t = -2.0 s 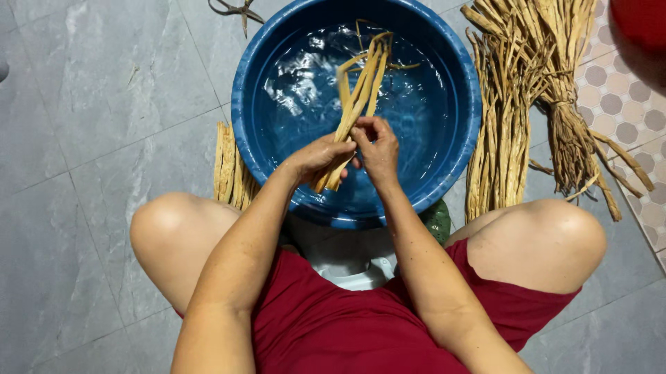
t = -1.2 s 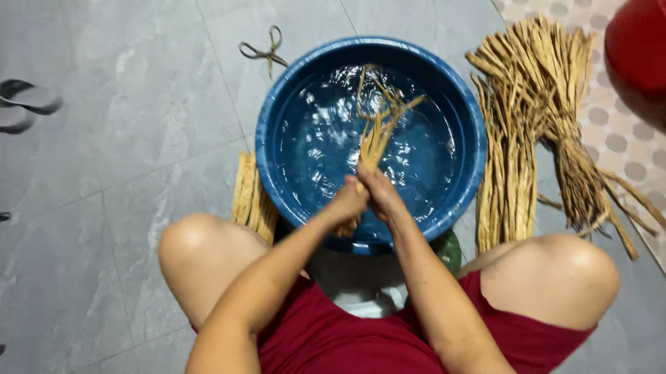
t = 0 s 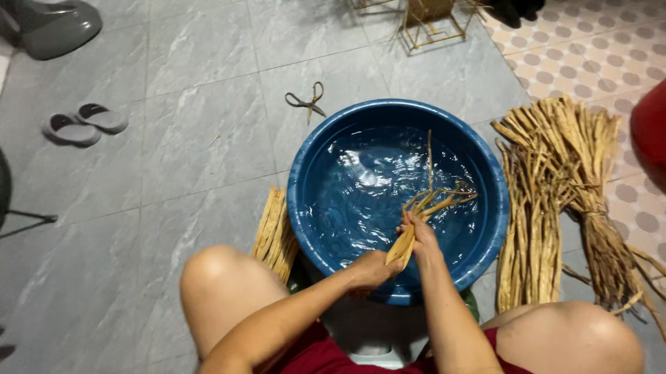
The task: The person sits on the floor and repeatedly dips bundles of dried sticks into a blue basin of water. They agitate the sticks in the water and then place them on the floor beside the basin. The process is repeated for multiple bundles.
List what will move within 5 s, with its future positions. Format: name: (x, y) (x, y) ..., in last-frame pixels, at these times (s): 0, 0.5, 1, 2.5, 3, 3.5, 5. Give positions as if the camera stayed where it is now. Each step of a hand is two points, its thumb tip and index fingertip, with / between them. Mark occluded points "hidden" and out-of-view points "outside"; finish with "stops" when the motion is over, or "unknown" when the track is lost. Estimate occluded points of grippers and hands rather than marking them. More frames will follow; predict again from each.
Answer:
bundle of dried tan sticks: (410, 229) (372, 199) (425, 249) (418, 246) (399, 214) (384, 202) (368, 206)
left hand: (404, 267)/(391, 277) (365, 215)/(362, 229) (393, 276)/(383, 270) (386, 267)/(381, 267) (389, 255)/(383, 266) (373, 230)/(371, 244) (365, 168)/(364, 173)
right hand: (410, 201)/(405, 204) (412, 200)/(388, 203) (462, 210)/(447, 210) (450, 200)/(439, 204) (390, 206)/(388, 209) (398, 201)/(384, 198) (391, 260)/(407, 260)

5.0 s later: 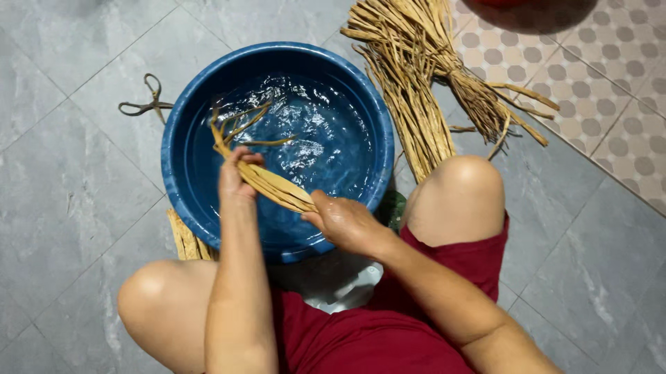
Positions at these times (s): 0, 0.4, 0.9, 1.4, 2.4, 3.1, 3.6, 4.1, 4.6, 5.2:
bundle of dried tan sticks: (260, 179) (341, 126) (432, 124) (430, 128) hidden hidden hidden hidden hidden hidden
bundle of dried tan sticks: (187, 241) (187, 241) (187, 241) (187, 241) (187, 241) (130, 305) (52, 294) (11, 303) (16, 272) (253, 108)
left hand: (240, 142)/(243, 147) (229, 104)/(240, 109) (290, 96)/(292, 87) (224, 107)/(226, 100) (194, 288)/(170, 300) (206, 277)/(202, 289) (164, 258)/(168, 261) (124, 262)/(137, 265) (180, 209)/(176, 199) (203, 126)/(200, 119)
right hand: (304, 217)/(319, 207) (442, 148)/(432, 132) (451, 170)/(458, 164) (441, 188)/(458, 175) (370, 100)/(364, 86) (369, 108)/(365, 94) (346, 113)/(337, 96) (349, 116)/(340, 99) (286, 175)/(259, 109) (296, 161)/(294, 138)

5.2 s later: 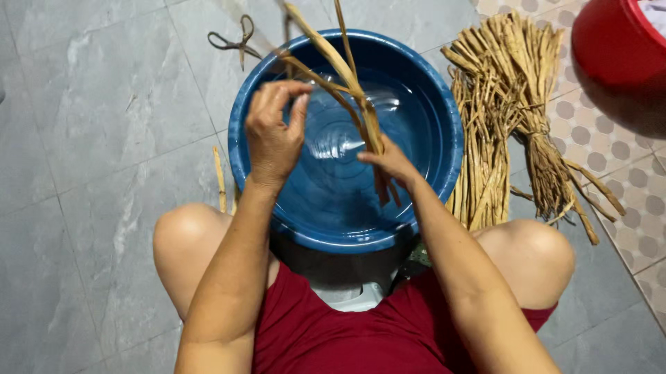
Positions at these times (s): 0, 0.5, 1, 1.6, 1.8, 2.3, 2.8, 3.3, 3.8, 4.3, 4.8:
bundle of dried tan sticks: (356, 96) (336, 136) (321, 140) (328, 137) (329, 138) (346, 149) (356, 148) (350, 150) (389, 183) (347, 154) (356, 169)
left hand: (307, 95)/(308, 88) (344, 181)/(328, 179) (328, 161)/(347, 168) (346, 163)/(361, 170) (337, 162)/(354, 173) (353, 182)/(352, 191) (343, 163)/(355, 166) (353, 168)/(365, 171) (391, 202)/(378, 203) (345, 178)/(341, 179) (338, 185)/(331, 190)
right hand: (357, 157)/(363, 134) (334, 190)/(339, 181) (332, 172)/(332, 162) (346, 168)/(349, 163) (340, 173)/(341, 166) (356, 157)/(352, 166) (342, 156)/(343, 162) (347, 154)/(356, 149) (391, 140)/(383, 141) (346, 140)/(332, 145) (432, 144)/(410, 144)

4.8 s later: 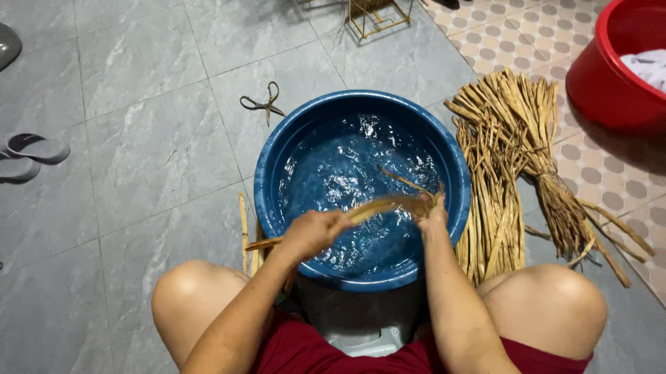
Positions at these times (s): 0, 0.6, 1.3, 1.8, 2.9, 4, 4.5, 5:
bundle of dried tan sticks: (369, 209) (390, 230) (393, 232) (361, 199) (371, 201) (389, 219) (361, 200) (392, 230)
left hand: (353, 223)/(347, 228) (374, 245)/(371, 245) (383, 250)/(373, 250) (364, 220)/(357, 214) (357, 228)/(356, 224) (376, 249)/(371, 264) (351, 219)/(350, 239) (362, 257)/(360, 267)
right hand: (441, 185)/(421, 186) (435, 184)/(418, 184) (402, 189)/(398, 183) (367, 189)/(354, 187) (420, 178)/(390, 181) (383, 185)/(375, 190) (350, 197)/(343, 192) (430, 179)/(415, 181)

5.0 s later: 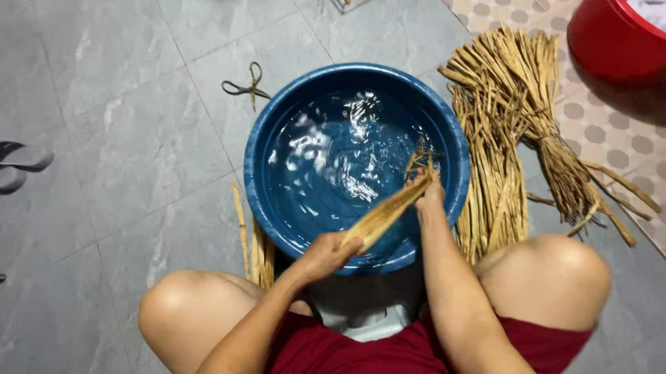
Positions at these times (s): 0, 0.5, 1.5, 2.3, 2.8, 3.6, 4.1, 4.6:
bundle of dried tan sticks: (390, 211) (377, 196) (349, 171) (375, 180) (367, 169) (352, 176) (353, 172) (376, 207)
left hand: (360, 242)/(359, 251) (369, 245)/(363, 257) (336, 216)/(335, 212) (364, 223)/(362, 220) (352, 197)/(363, 206) (350, 193)/(357, 192) (353, 200)/(359, 215) (358, 242)/(356, 258)
right hand: (426, 154)/(412, 157) (364, 175)/(358, 176) (379, 189)/(391, 190) (382, 158)/(361, 165) (358, 181)/(351, 177) (356, 191)/(350, 187) (355, 186)/(343, 196) (403, 165)/(387, 169)

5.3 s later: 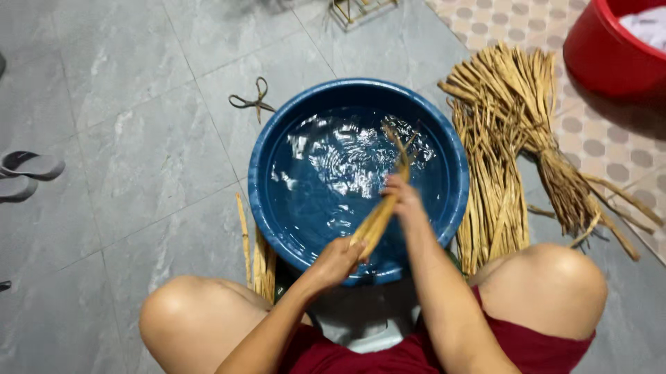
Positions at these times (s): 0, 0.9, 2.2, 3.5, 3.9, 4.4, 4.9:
bundle of dried tan sticks: (382, 213) (386, 224) (364, 189) (387, 206) (346, 175) (361, 174) (365, 181)
left hand: (361, 242)/(361, 259) (351, 247)/(355, 244) (335, 231)/(332, 233) (369, 236)/(367, 253) (340, 212)/(350, 219) (370, 204)/(383, 203) (318, 133)/(325, 138)
right hand: (394, 172)/(388, 171) (416, 178)/(418, 174) (366, 207)/(376, 199) (397, 163)/(389, 179) (351, 197)/(344, 193) (373, 229)/(382, 199) (450, 248)/(447, 215)

